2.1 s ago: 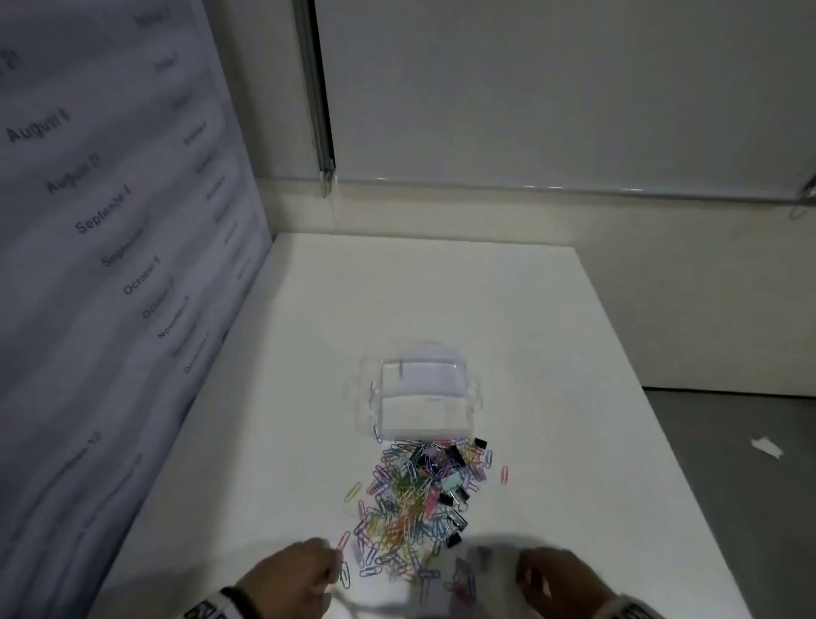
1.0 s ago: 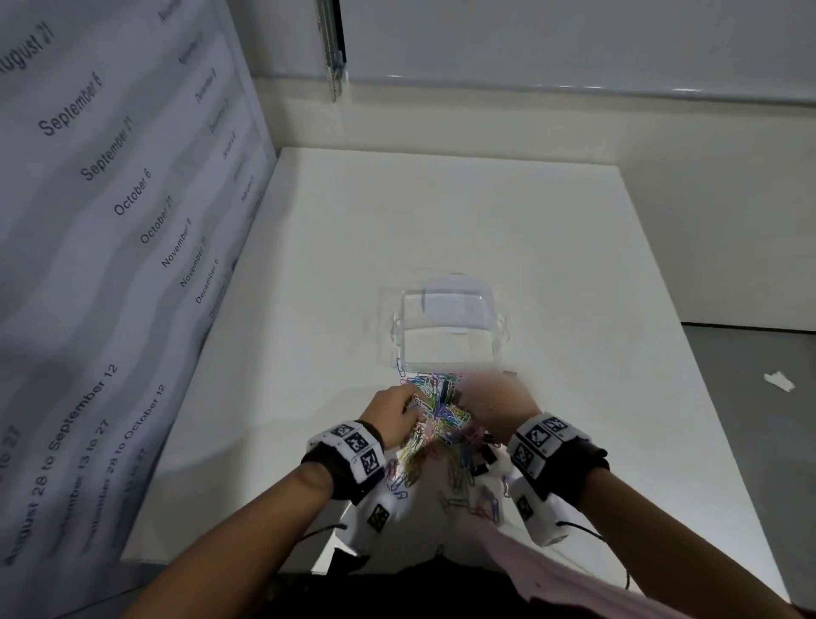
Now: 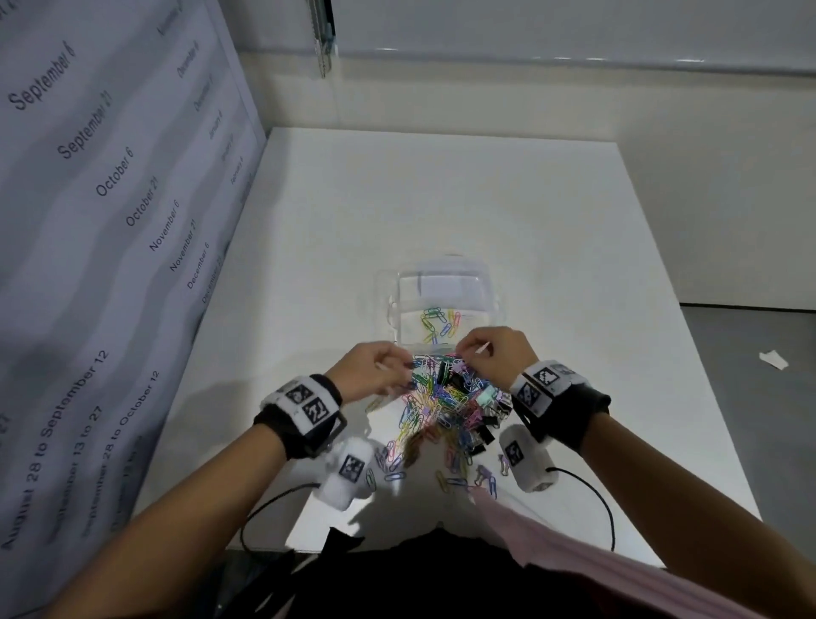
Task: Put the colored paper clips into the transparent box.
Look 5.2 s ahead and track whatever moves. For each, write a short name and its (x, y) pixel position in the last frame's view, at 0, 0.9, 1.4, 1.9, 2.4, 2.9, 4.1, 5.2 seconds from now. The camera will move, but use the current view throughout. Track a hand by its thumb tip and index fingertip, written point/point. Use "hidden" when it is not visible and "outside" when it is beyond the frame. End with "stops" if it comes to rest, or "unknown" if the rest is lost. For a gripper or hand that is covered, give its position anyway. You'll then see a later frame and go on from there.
left hand: (413, 376)/(414, 363) (402, 394)/(417, 396) (406, 344)/(421, 345) (404, 343)/(420, 324) (412, 343)/(425, 314) (416, 444)/(411, 407) (418, 341)/(421, 319) (392, 395)/(400, 405)
right hand: (474, 349)/(455, 353) (465, 391)/(454, 385) (459, 393)/(450, 397) (477, 316)/(463, 305) (470, 360)/(451, 365) (464, 409)/(454, 411) (442, 432)/(444, 401) (468, 349)/(454, 351)

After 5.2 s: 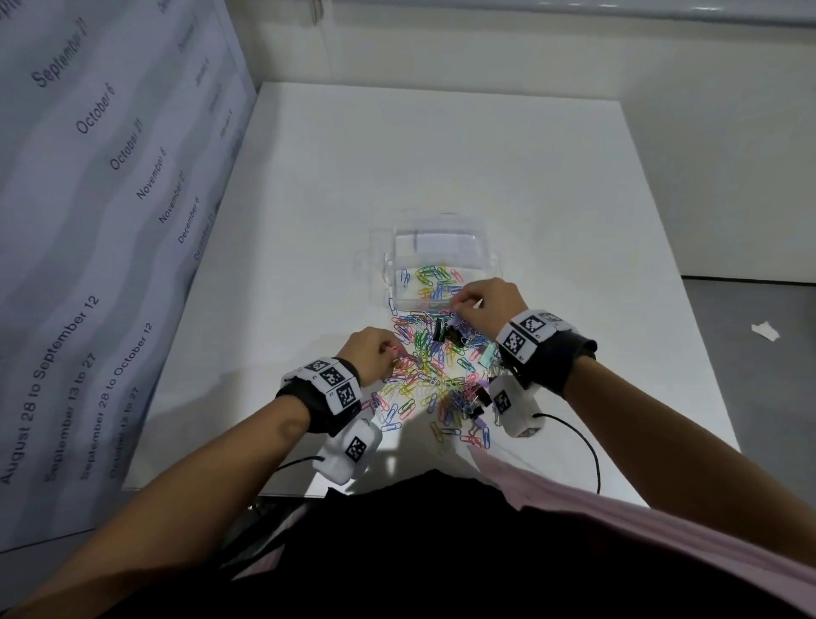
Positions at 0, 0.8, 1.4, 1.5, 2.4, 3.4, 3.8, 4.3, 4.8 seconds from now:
left hand: (387, 350)/(395, 359) (422, 296)/(423, 278) (410, 378)/(411, 349) (408, 369)/(407, 354) (433, 285)/(436, 281) (404, 334)/(409, 336) (402, 323)/(412, 336) (413, 288)/(430, 274) (417, 317)/(426, 309)
right hand: (463, 302)/(450, 305) (442, 384)/(442, 363) (465, 339)/(456, 343) (470, 309)/(461, 315) (436, 371)/(439, 341) (460, 271)/(462, 267) (439, 385)/(443, 359) (470, 317)/(455, 325) (469, 296)/(456, 299)

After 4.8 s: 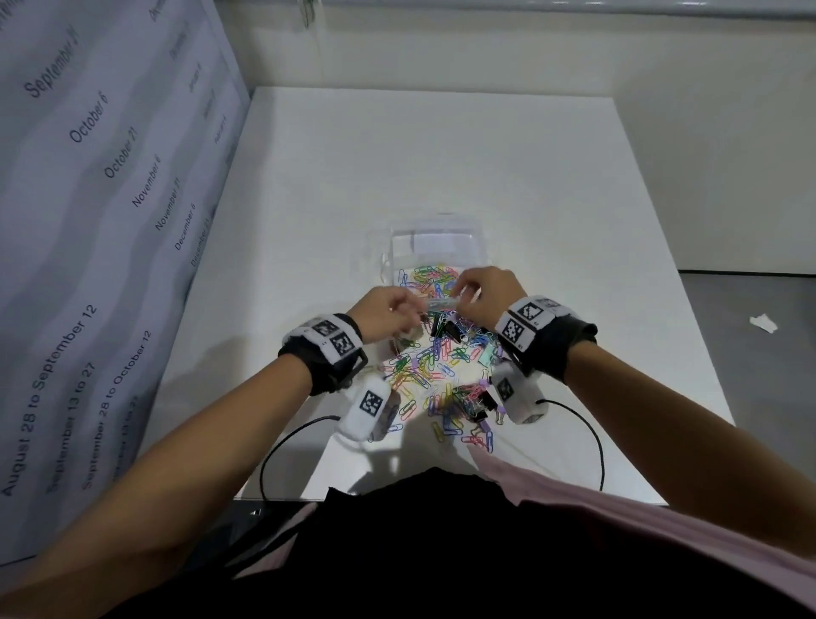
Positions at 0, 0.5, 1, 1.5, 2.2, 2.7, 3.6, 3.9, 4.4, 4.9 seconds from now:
left hand: (415, 318)/(424, 309) (434, 385)/(441, 343) (419, 329)/(420, 330) (411, 262)/(420, 263) (405, 384)/(408, 357) (407, 385)/(407, 353) (402, 321)/(421, 320) (411, 280)/(415, 267) (427, 368)/(426, 352) (416, 376)/(409, 356)
right hand: (467, 296)/(454, 299) (443, 384)/(447, 358) (455, 306)/(453, 310) (441, 385)/(435, 357) (468, 307)/(455, 316) (446, 365)/(442, 355) (456, 282)/(446, 284) (461, 298)/(448, 296) (442, 387)/(438, 358) (462, 359)/(457, 365)

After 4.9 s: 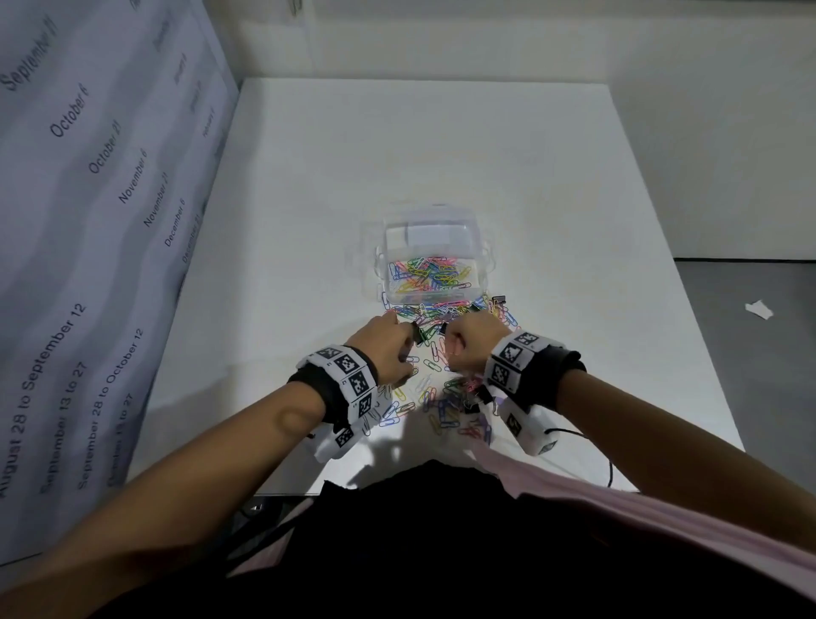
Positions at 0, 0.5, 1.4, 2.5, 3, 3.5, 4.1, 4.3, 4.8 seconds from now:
left hand: (412, 368)/(405, 349) (408, 358)/(416, 351) (416, 340)/(433, 327) (375, 315)/(396, 304) (396, 412)/(400, 364) (396, 378)/(416, 349) (399, 272)/(414, 261) (399, 262)/(417, 246) (413, 415)/(409, 369)
right hand: (458, 351)/(452, 357) (460, 289)/(449, 290) (458, 351)/(450, 357) (432, 284)/(451, 263) (462, 344)/(457, 323) (428, 380)/(427, 367) (451, 265)/(449, 265) (458, 296)/(450, 294) (465, 370)/(464, 349)

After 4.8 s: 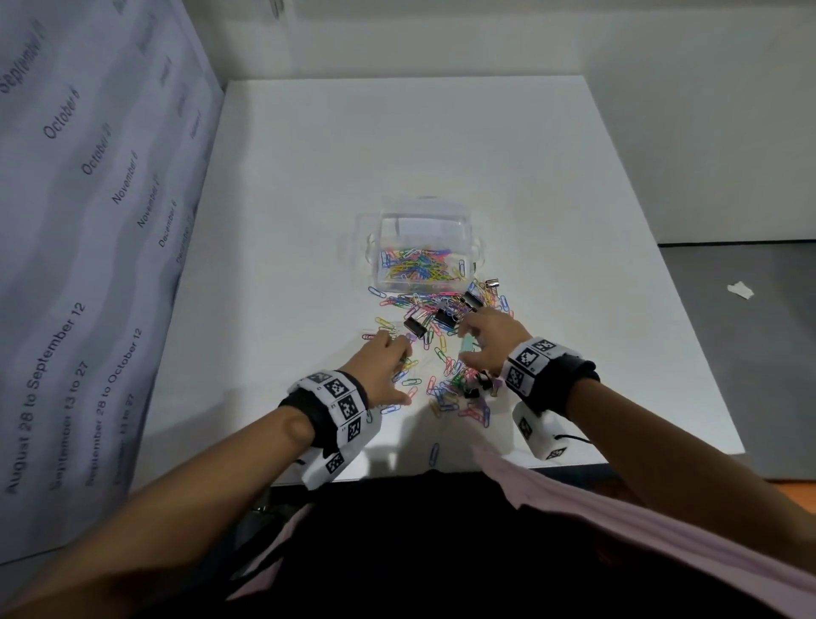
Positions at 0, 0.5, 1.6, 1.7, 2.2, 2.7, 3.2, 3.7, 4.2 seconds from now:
mint green binder clip: (468, 345) hidden hidden hidden hidden (503, 331) stops
left hand: (414, 400)/(408, 356) (406, 355)/(408, 353) (397, 266)/(404, 250) (394, 272)/(408, 259) (379, 398)/(370, 341) (396, 369)/(399, 365) (391, 313)/(394, 315) (402, 253)/(405, 246) (417, 363)/(417, 341)
right hand: (462, 354)/(459, 334) (474, 355)/(471, 339) (460, 249)/(444, 249) (456, 246)/(442, 244) (449, 314)/(434, 323) (438, 372)/(430, 365) (464, 313)/(445, 324) (462, 268)/(447, 266) (459, 357)/(452, 353)

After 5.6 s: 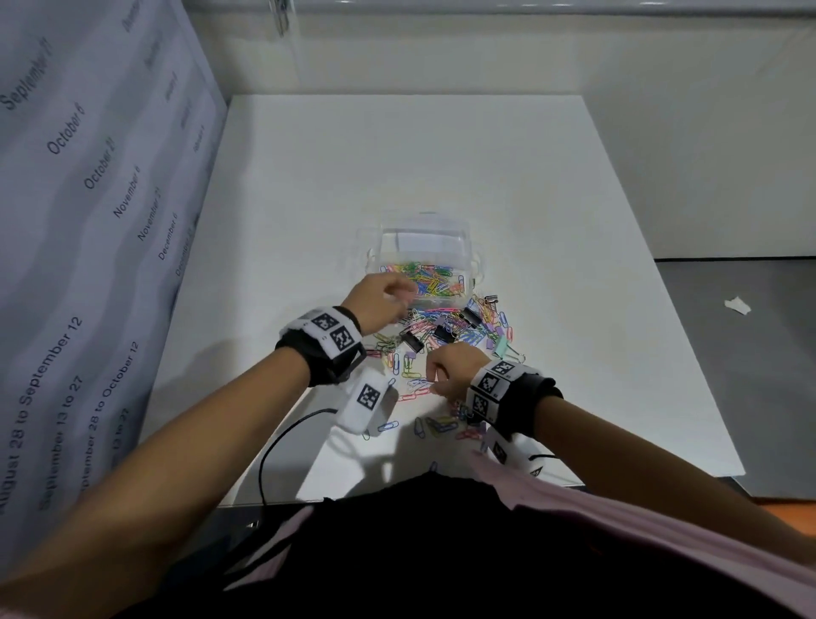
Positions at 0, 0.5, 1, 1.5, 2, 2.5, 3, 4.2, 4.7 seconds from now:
black binder clip: (412, 342) (412, 342) (412, 342) (412, 342) (412, 342) (412, 342) (414, 351) (356, 326) (359, 327)
black binder clip: (444, 334) (444, 334) (444, 334) (444, 334) (444, 334) (444, 334) (449, 336) (473, 320) (499, 324)
left hand: (402, 306)/(415, 288) (416, 393)/(409, 357) (402, 368)/(402, 366) (404, 333)/(407, 338) (390, 256)/(393, 252) (380, 355)/(388, 338) (414, 361)/(410, 340) (346, 332)/(343, 325) (436, 346)/(442, 326)
right hand: (432, 385)/(431, 375) (440, 281)/(444, 283) (441, 394)/(440, 366) (457, 363)/(449, 373) (460, 378)/(449, 379) (454, 269)/(446, 264) (457, 346)/(437, 331) (495, 343)/(460, 314) (494, 338)/(499, 317)

